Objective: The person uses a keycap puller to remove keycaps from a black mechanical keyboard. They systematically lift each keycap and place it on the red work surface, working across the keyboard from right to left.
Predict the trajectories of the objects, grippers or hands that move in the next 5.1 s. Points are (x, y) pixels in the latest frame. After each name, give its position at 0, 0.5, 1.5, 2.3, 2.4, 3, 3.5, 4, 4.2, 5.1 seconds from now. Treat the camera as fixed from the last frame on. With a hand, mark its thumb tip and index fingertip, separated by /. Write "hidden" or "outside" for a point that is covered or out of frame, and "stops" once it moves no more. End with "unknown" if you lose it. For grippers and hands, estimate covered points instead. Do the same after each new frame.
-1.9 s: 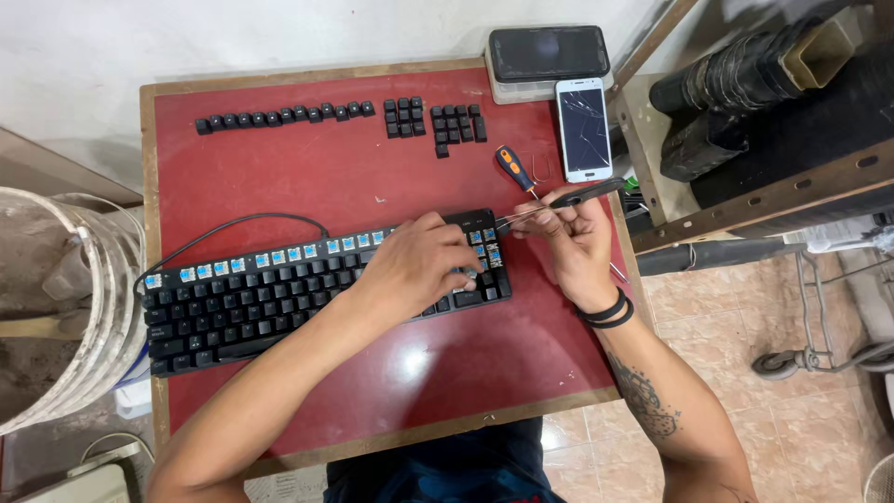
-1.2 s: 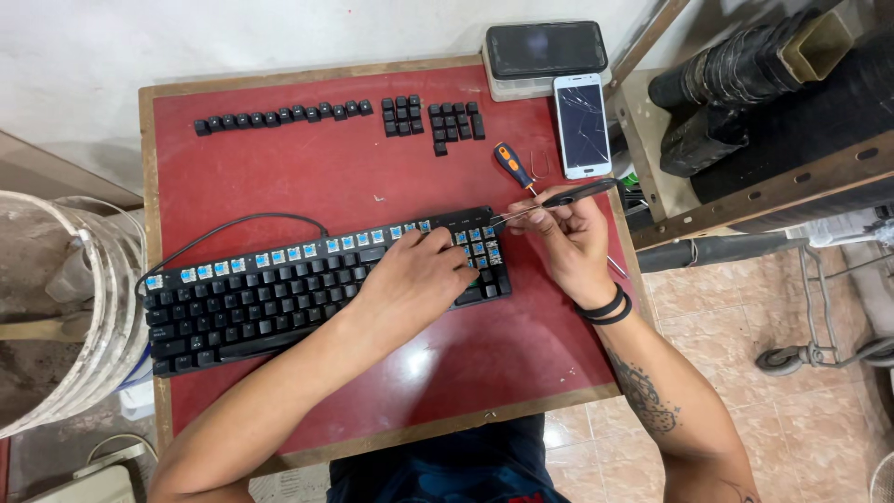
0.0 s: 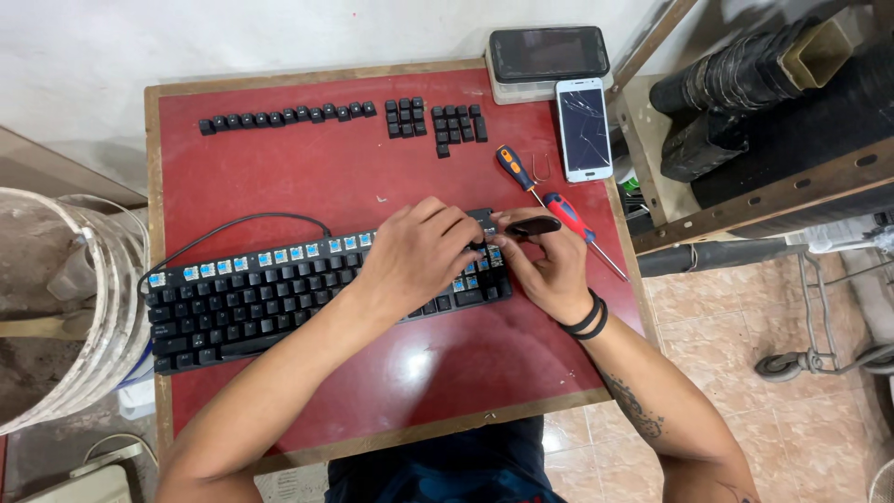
black-handled wire keycap puller: (522, 228) (528, 226) (554, 197) (537, 207) (527, 217) (508, 264) (530, 246) (556, 221) (558, 219) (572, 203)
small black keycap: (478, 245) (483, 236) hidden (458, 151) stops
small black keycap: (485, 279) (485, 279) (485, 279) (485, 279) (485, 279) (485, 279) (483, 269) (498, 252) (494, 253) (511, 234)
left hand: (476, 253)/(471, 237) (488, 253)/(468, 234) (457, 171)/(455, 157) (467, 230)/(462, 222) (470, 260)/(467, 251) (468, 285)/(467, 270) (469, 284)/(469, 267) (492, 267)/(486, 254) (493, 266)/(488, 253) (483, 278)/(475, 274)
right hand: (491, 236)/(499, 225) (499, 229)/(505, 219) (532, 202)/(536, 191) (518, 220)/(516, 209) (511, 233)/(512, 227) (494, 275)/(488, 272) (511, 261)/(501, 256) (537, 233)/(531, 223) (545, 228)/(539, 218) (552, 215)/(549, 205)

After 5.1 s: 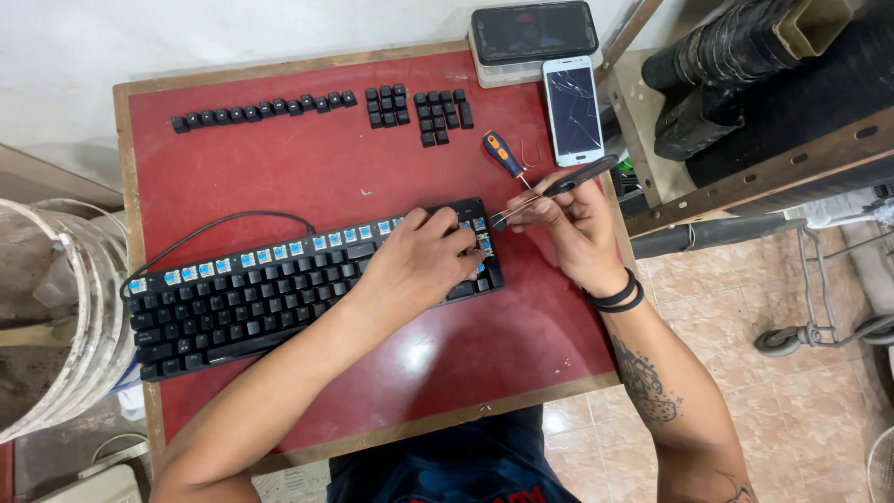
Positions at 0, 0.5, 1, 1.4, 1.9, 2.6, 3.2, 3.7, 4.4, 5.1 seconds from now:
black-handled wire keycap puller: (560, 187) (559, 186) (559, 185) (559, 185) (561, 183) (533, 206) (525, 216) (560, 177) (557, 175) (552, 172)
small black keycap: (499, 221) (498, 220) (499, 220) (499, 219) (500, 219) (485, 223) (473, 228) (445, 196) (450, 165) (455, 136)
left hand: (472, 268)/(464, 263) (464, 258)/(461, 268) (471, 256)/(462, 264) (479, 262)/(470, 262) (473, 272)/(469, 271) (480, 253)/(471, 226) (486, 239)/(468, 220) (448, 206)/(445, 197) (459, 144)/(452, 131) (474, 255)/(482, 251)
right hand: (540, 200)/(536, 190) (541, 200)/(537, 190) (541, 198)/(538, 188) (540, 198)/(538, 188) (540, 198)/(538, 186) (506, 215)/(512, 202) (498, 219)/(501, 212) (541, 185)/(539, 179) (534, 184)/(536, 175) (533, 191)/(531, 174)

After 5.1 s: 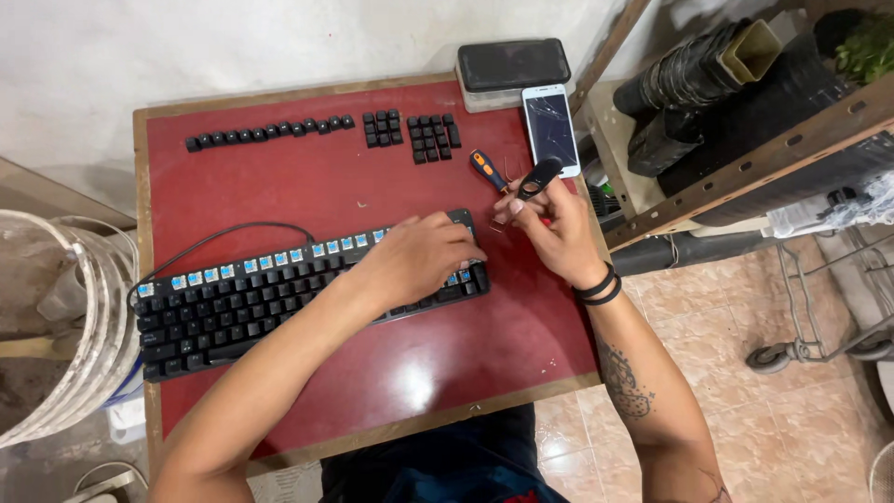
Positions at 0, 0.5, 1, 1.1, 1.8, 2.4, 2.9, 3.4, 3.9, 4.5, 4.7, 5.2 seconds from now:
black-handled wire keycap puller: (532, 184) (535, 203) (547, 197) (544, 199) (524, 306) (516, 304) (536, 232) (527, 238) (526, 242) (543, 228) stops
long black keycap: (481, 278) (481, 278) (481, 278) (481, 278) (481, 278) (477, 284) (483, 265) (484, 262) (489, 270) (501, 242) stops
left hand: (463, 262)/(470, 259) (478, 262)/(474, 276) (476, 275)/(478, 277) (472, 270)/(479, 277) (490, 274)/(477, 276) (477, 271)/(469, 277) (474, 264)/(477, 258) (481, 259)/(470, 251) (482, 261)/(474, 264) (471, 280)/(473, 271) (475, 281)/(474, 273) (475, 271)/(468, 274)
right hand: (515, 202)/(513, 187) (518, 218)/(514, 205) (532, 208)/(530, 198) (527, 212)/(526, 200) (504, 304)/(501, 299) (504, 303)/(491, 298) (527, 246)/(519, 250) (487, 266)/(503, 257) (485, 270)/(503, 260) (499, 247)/(521, 240) stops

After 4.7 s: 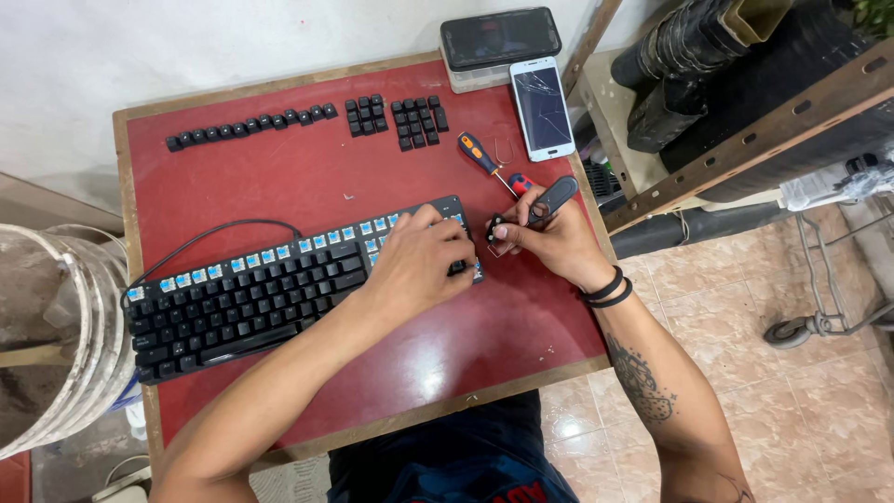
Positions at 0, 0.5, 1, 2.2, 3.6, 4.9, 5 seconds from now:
black-handled wire keycap puller: (539, 211) (543, 209) (558, 206) (565, 205) (571, 202) (551, 208) (547, 211)
long black keycap: (494, 228) (497, 225) (507, 219) (512, 215) (518, 213) (504, 223) (501, 229)
left hand: (471, 270)/(470, 262) (471, 259)/(465, 262) (468, 266)/(461, 267) (466, 267)/(452, 259) (474, 270)/(467, 279) (411, 335)/(422, 225) (407, 325)/(428, 225)
right hand: (495, 232)/(517, 224) (495, 231)/(517, 224) (505, 225)/(531, 221) (514, 219)/(539, 218) (518, 215)/(546, 214) (501, 227)/(529, 223) (497, 231)/(526, 226)

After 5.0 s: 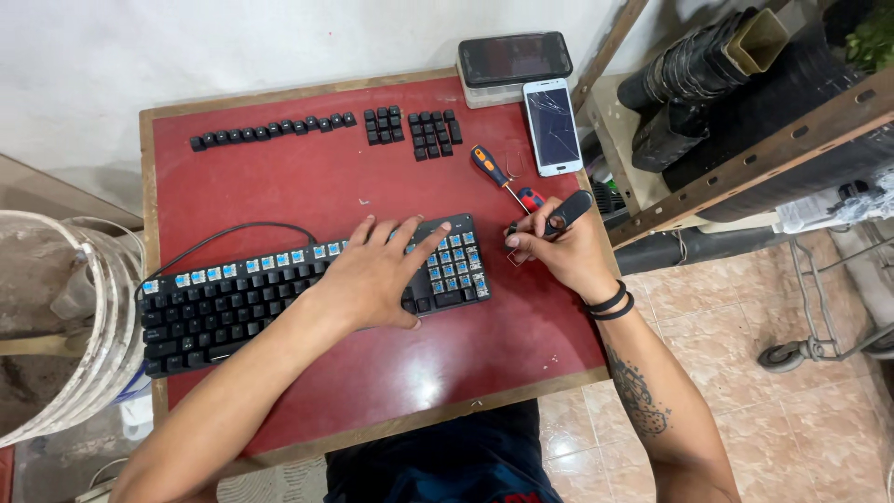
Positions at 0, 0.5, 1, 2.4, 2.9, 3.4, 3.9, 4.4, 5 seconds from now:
black-handled wire keycap puller: (556, 222) (546, 226) (547, 226) (546, 202) (516, 224) (500, 269) (477, 293) (510, 271) (539, 247)
long black keycap: (511, 238) (502, 240) (474, 221) (463, 156) stops
small black keycap: (468, 293) (468, 293) (468, 293) (468, 293) (468, 293) (468, 293) (473, 290) (478, 288) (484, 276)
left hand: (416, 327)/(440, 231) (472, 293)/(483, 222) (476, 235)/(479, 210) (458, 171)/(458, 153) (439, 300)/(440, 274) (452, 311)/(451, 289) (453, 309)/(453, 297) (454, 307)/(453, 299) (480, 285)/(471, 272)
right hand: (507, 239)/(535, 235) (500, 246)/(529, 243) (500, 241)/(530, 244) (542, 213)/(533, 188) (504, 234)/(489, 232) (483, 290)/(478, 279) (471, 296)/(466, 288) (488, 281)/(482, 279) (503, 267)/(508, 261)

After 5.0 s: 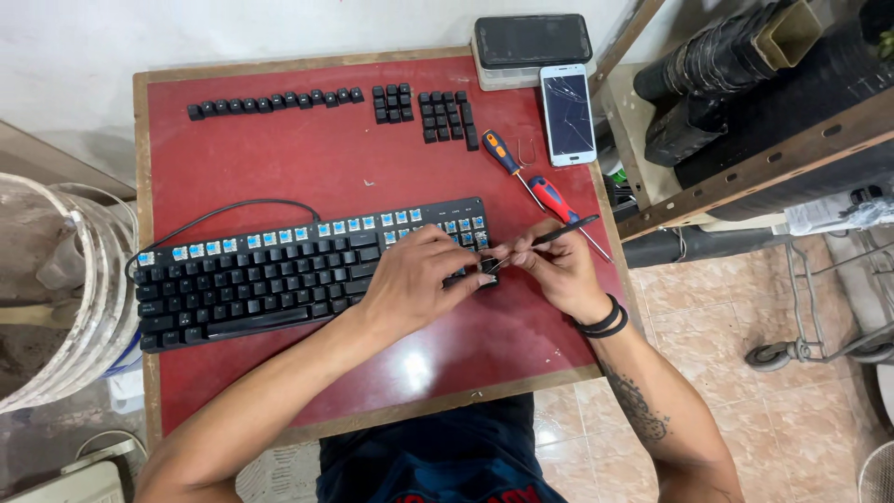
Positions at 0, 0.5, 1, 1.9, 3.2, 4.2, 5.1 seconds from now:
black-handled wire keycap puller: (546, 239) (548, 242) (564, 228) (549, 230) (546, 229) (545, 220) (557, 215)
small black keycap: (489, 265) (485, 266) (505, 252) (485, 261) (494, 252) (495, 239) hidden
left hand: (486, 275)/(477, 261) (486, 273)/(477, 261) (485, 280)/(481, 271) (475, 278)/(474, 276) (474, 273)/(465, 279) (486, 247)/(483, 235) (456, 162)/(453, 153)
right hand: (509, 257)/(514, 251) (513, 256)/(517, 252) (531, 239)/(536, 234) (516, 245)/(520, 237) (510, 244)/(514, 236) (507, 229)/(510, 217) (521, 223)/(527, 211)

